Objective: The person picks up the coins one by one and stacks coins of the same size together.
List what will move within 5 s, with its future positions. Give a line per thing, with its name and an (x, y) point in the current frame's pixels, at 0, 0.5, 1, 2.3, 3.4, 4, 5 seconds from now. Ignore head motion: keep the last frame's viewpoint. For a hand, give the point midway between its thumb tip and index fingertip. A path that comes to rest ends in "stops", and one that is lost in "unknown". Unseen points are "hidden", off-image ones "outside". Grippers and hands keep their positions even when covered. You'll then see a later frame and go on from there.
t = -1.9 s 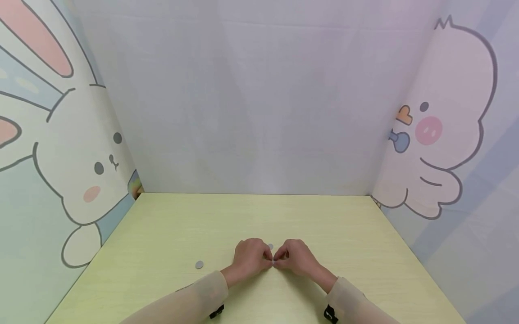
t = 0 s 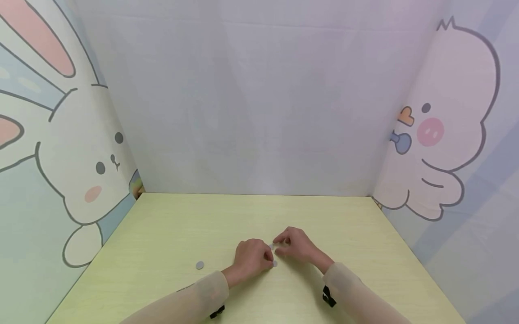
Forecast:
small silver coin: (271, 247) (271, 247) (271, 247) (272, 246) (279, 258) (275, 261) (274, 262)
right hand: (275, 251) (271, 249) (272, 250) (273, 249) (280, 262) (276, 265) (275, 266)

